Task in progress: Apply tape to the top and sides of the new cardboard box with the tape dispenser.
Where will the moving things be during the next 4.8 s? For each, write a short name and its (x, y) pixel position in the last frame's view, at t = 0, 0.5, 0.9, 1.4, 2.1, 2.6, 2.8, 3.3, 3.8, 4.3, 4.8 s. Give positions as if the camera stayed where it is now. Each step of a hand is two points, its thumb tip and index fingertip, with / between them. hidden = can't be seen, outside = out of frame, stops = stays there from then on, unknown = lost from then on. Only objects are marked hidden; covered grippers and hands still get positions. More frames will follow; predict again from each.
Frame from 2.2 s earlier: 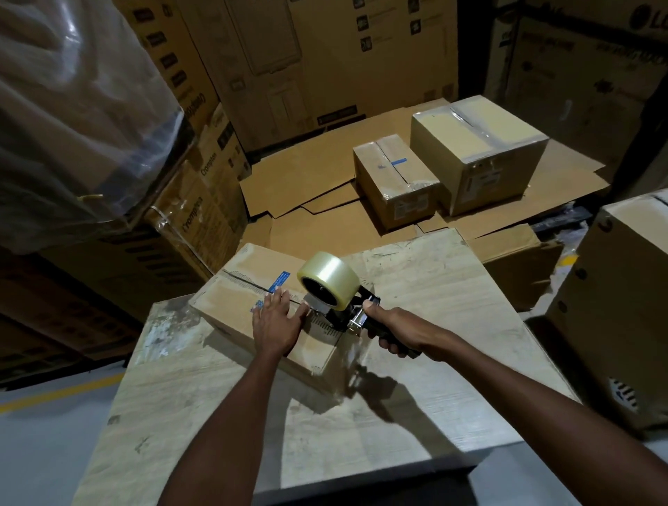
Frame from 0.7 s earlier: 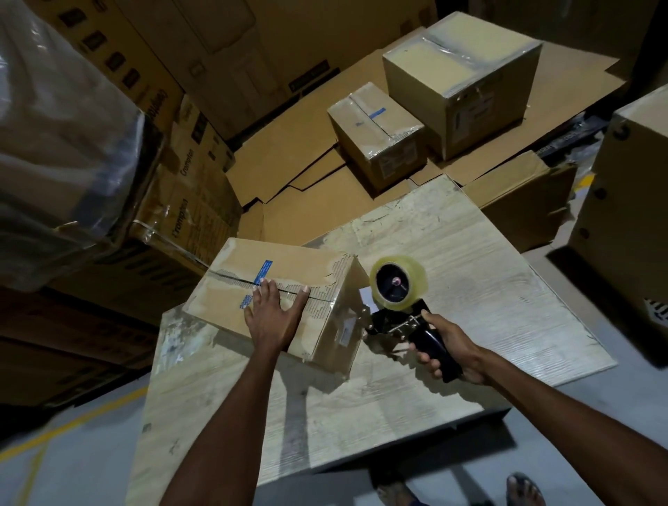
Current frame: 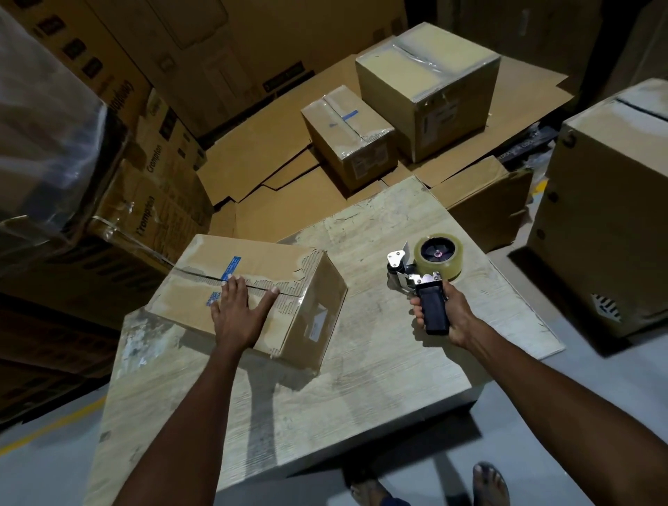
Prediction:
cardboard box with blue labels: (256, 296) (249, 297) (240, 312) (222, 317) stops
left hand: (273, 288)/(238, 277) (298, 319)/(267, 286) (272, 368)/(254, 310) (248, 374)/(240, 328) (232, 351)/(238, 328) (265, 359)/(242, 331) (265, 366)/(244, 332) (256, 382)/(241, 336) (234, 332)/(220, 307) (225, 316)/(218, 294) (220, 310)/(229, 290)
right hand: (441, 279)/(411, 298) (446, 285)/(446, 294) (355, 313)/(353, 304) (289, 344)/(267, 318) (281, 348)/(270, 317) (285, 333)/(268, 317) (278, 339)/(270, 318) (284, 359)/(269, 330) (249, 339)/(262, 286) (252, 320)/(256, 289) (254, 349)/(239, 330)

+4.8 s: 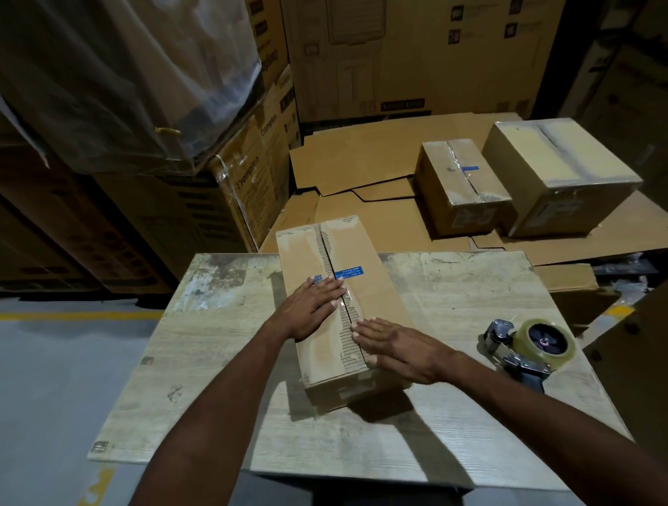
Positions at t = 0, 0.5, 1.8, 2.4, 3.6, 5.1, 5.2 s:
left hand: (333, 299)/(344, 283) (332, 298)/(341, 280) (321, 257)/(327, 241) (317, 244)/(321, 233) (319, 219)/(321, 227) (352, 284)/(345, 274) (371, 298)/(359, 284)
right hand: (369, 354)/(352, 328) (382, 349)/(361, 327) (334, 289)/(336, 270) (330, 263)/(331, 243) (330, 277)/(329, 266) (414, 340)/(410, 331) (461, 342)/(459, 334)

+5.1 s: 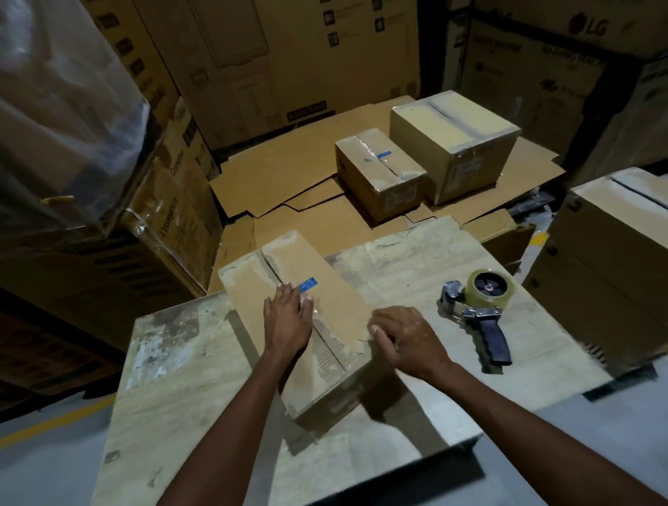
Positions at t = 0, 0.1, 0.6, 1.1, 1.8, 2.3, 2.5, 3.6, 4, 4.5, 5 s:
cardboard box with blue labels: (305, 323) (304, 324) (301, 322) (300, 316) (306, 305) (299, 312) (303, 328) stops
tape dispenser with clear tape roll: (480, 308) (480, 308) (480, 306) (481, 303) (474, 295) (388, 291) (356, 294) (292, 290) (293, 289) (288, 296) (276, 315)
left hand: (305, 296)/(296, 288) (327, 302)/(312, 293) (402, 323)/(348, 304) (388, 350)/(342, 314) (359, 346)/(332, 322) (335, 346)/(310, 294) (313, 349)/(288, 309) (252, 336)/(263, 332) (250, 361)/(254, 329) (252, 360)/(264, 341) (234, 356)/(243, 348)
right hand: (377, 328)/(372, 321) (419, 314)/(415, 307) (505, 311)/(488, 333) (488, 308)/(469, 318) (472, 304)/(465, 317) (401, 295)/(393, 325) (366, 299)/(356, 330) (308, 295)/(308, 338) (313, 291)/(312, 336) (308, 296)/(315, 342) (297, 312)/(308, 358)

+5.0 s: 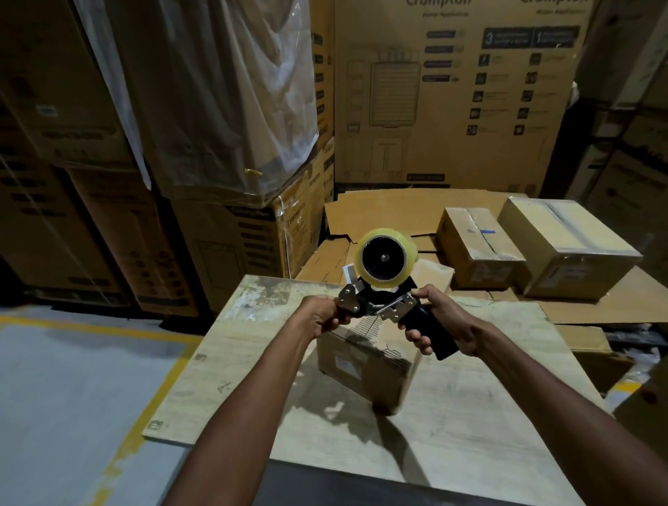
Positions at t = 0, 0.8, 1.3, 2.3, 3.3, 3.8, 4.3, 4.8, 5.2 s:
cardboard box with blue labels: (380, 334) (380, 334) (380, 334) (380, 334) (387, 319) (390, 319) (392, 318) (394, 316) (399, 317)
tape dispenser with clear tape roll: (388, 292) (375, 322) (374, 325) (373, 329) (386, 338) (400, 347) (417, 355) (424, 357) (433, 369)
left hand: (338, 313)/(346, 310) (314, 311)/(310, 299) (316, 316)/(313, 305) (300, 338)/(316, 309) (304, 355)/(328, 316) (315, 360)/(337, 319) (323, 359)/(337, 319) (371, 342)/(337, 325) (378, 346)/(337, 320)
right hand: (410, 291)/(403, 330) (393, 322)/(390, 352) (392, 327)/(394, 353) (388, 331)/(390, 362) (408, 335)/(417, 372) (421, 347)/(422, 384) (446, 353)/(444, 393) (453, 357)/(448, 400) (465, 373)/(467, 414)

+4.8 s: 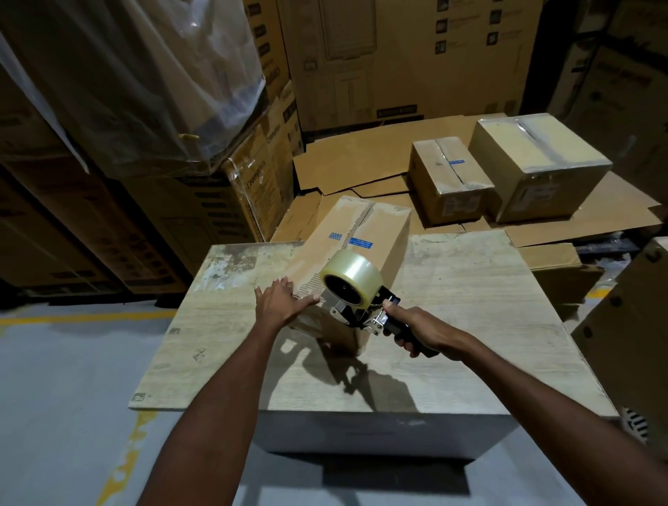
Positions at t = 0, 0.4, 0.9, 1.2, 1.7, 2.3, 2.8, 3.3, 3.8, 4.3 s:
tape dispenser with clear tape roll: (364, 303) (376, 312) (406, 331) (415, 315) (463, 323) stops
left hand: (320, 295)/(290, 283) (324, 298)/(289, 279) (339, 300)/(295, 286) (346, 292)/(297, 288) (346, 289)/(295, 288) (346, 290)/(295, 286) (327, 294)/(301, 284) (346, 289)/(352, 272) (346, 294)/(351, 273) (345, 296)/(351, 274)
right hand: (384, 300)/(388, 338) (398, 312)/(406, 348) (428, 337)/(425, 371) (429, 319)/(421, 357) (473, 327)/(452, 349) (481, 336)/(458, 353) (399, 307)/(398, 294) (376, 303)/(386, 281) (383, 297)/(388, 280) (371, 302)/(383, 278)

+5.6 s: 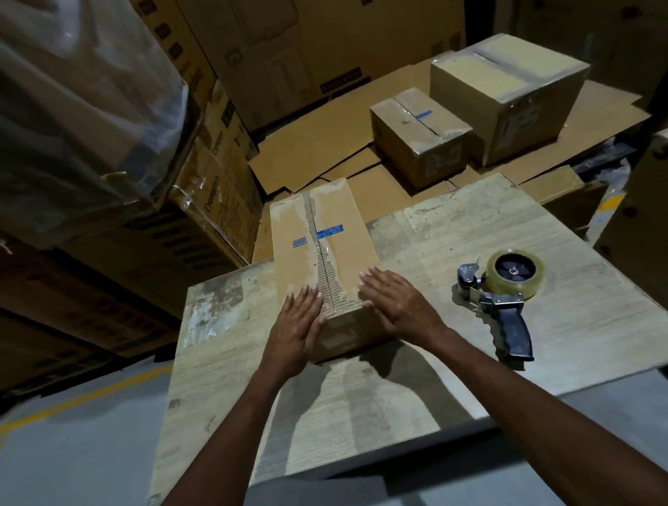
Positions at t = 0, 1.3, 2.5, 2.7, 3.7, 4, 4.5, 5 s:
cardboard box with blue labels: (327, 267) (320, 270) (319, 272) (320, 272) (324, 271) (322, 270) (322, 273) (315, 279)
left hand: (320, 316)/(318, 291) (304, 330)/(292, 300) (288, 339)/(283, 334) (291, 343)/(285, 336) (288, 357)/(294, 314) (283, 359)/(292, 319) (286, 362)/(294, 318) (317, 334)/(305, 306)
right hand: (370, 301)/(361, 281) (341, 323)/(331, 302) (330, 319)/(328, 307) (331, 320)/(328, 308) (332, 324)/(323, 306) (311, 329)/(305, 320) (360, 319)/(340, 306) (371, 286)/(374, 285)

